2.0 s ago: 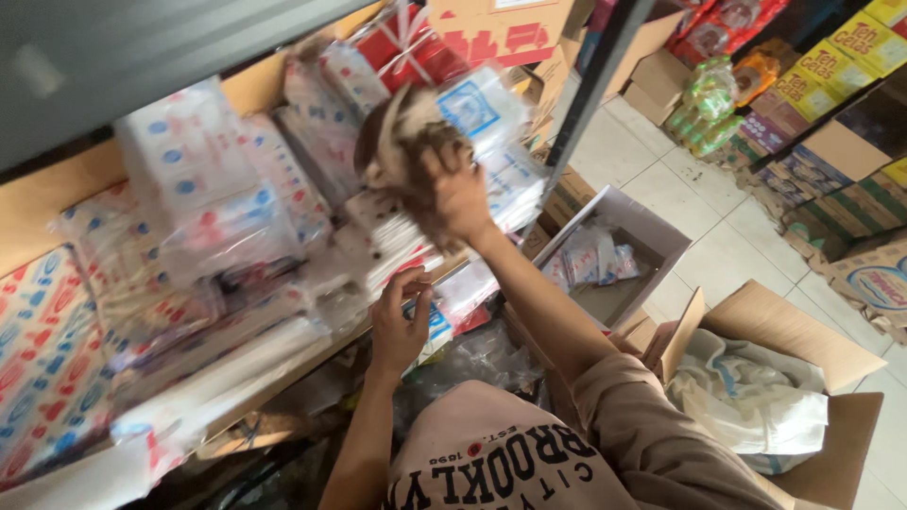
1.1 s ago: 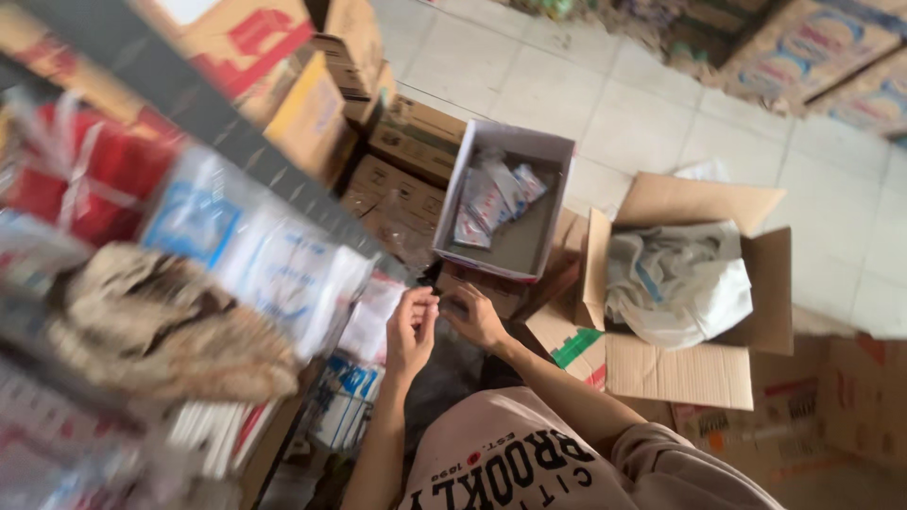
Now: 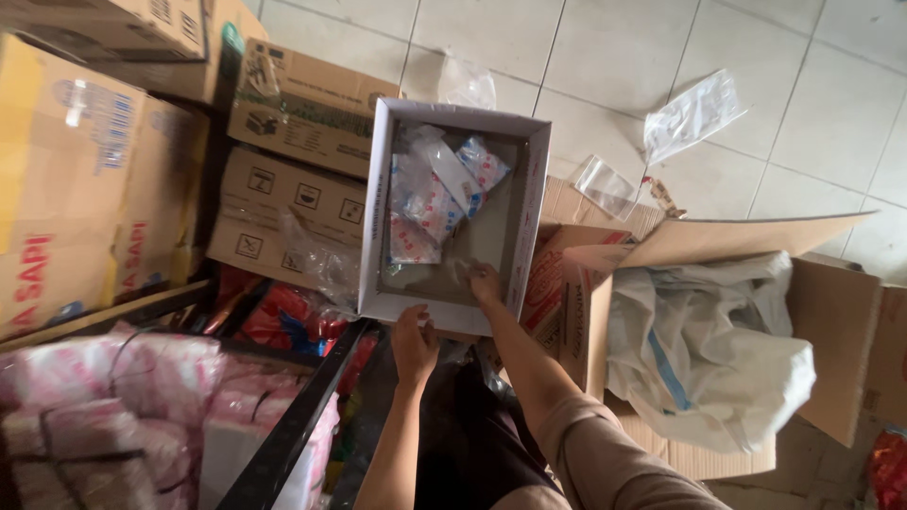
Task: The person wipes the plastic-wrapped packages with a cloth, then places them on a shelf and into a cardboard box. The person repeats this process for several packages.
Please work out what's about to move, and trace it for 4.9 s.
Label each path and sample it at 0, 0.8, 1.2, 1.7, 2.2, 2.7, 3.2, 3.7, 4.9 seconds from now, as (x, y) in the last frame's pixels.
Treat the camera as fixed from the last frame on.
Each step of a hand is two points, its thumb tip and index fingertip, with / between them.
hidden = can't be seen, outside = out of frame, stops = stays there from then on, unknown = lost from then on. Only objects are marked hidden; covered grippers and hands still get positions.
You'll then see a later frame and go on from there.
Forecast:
wide red and blue 5*5 plastic package: (453, 187) (453, 187) (457, 170) (468, 183) (463, 254) (417, 284) (407, 287) (413, 286) (413, 298)
slim red and blue printed plastic package: (412, 220) (412, 220) (412, 220) (412, 220) (412, 220) (412, 220) (412, 220) (412, 220) (411, 198)
narrow white plastic package: (453, 170) (453, 170) (453, 170) (453, 170) (453, 170) (453, 170) (460, 157) (469, 165) (425, 186)
left hand: (429, 323)/(425, 309) (436, 306)/(428, 290) (431, 311)/(423, 294) (441, 324)/(434, 295) (417, 283)/(405, 275) (408, 313)/(389, 296) (407, 324)/(388, 308) (414, 329)/(395, 313) (419, 330)/(397, 316)
right hand: (463, 264)/(472, 257) (459, 192)/(458, 192) (478, 176)/(461, 180) (476, 200)/(478, 196) (479, 268)/(470, 270) (452, 243)/(448, 242) (468, 189)/(492, 169) (465, 193)/(476, 183) (416, 231)/(438, 220)

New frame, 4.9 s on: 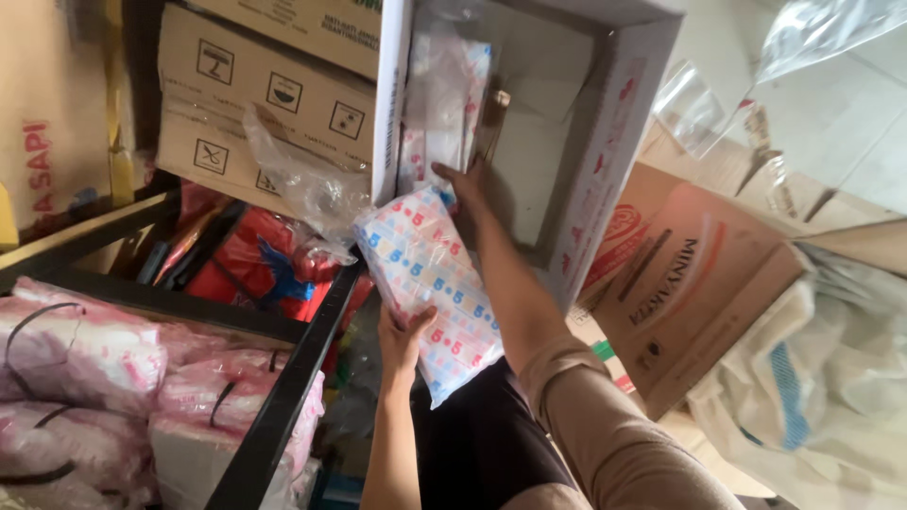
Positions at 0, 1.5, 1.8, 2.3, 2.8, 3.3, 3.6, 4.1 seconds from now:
wide red and blue 5*5 plastic package: (432, 290) outside outside outside outside outside outside hidden
left hand: (434, 311)/(406, 285) outside outside outside outside outside outside outside
right hand: (433, 166)/(462, 151) outside outside unknown

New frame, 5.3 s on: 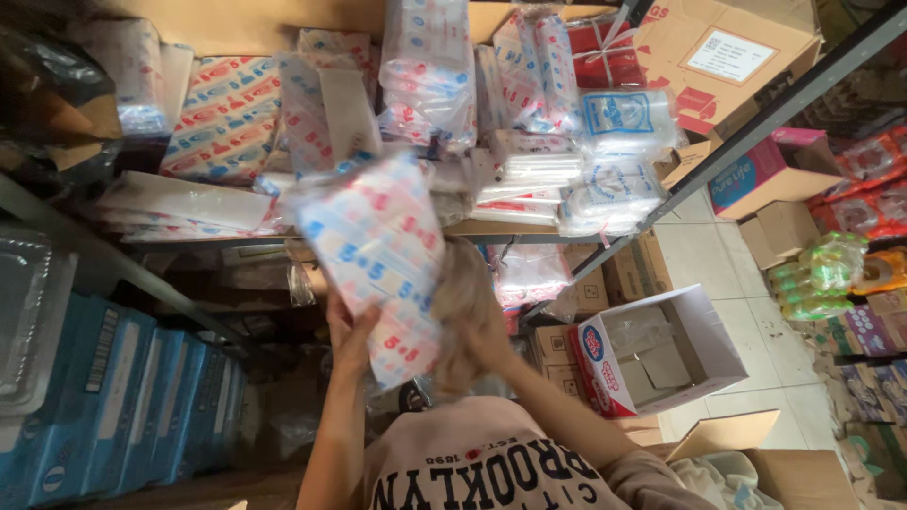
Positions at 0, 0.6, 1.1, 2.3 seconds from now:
brown stained cloth: (462, 312) (442, 283) (390, 305) (455, 276)
wide red and blue 5*5 plastic package: (380, 266) (392, 289) (341, 273) (232, 326)
left hand: (377, 307)/(357, 269) (420, 270)/(388, 226) (410, 290)/(392, 242) (267, 303)/(263, 276)
right hand: (448, 315)/(465, 262) (437, 305)/(434, 265) (402, 370)/(400, 315) (431, 212)/(421, 185)

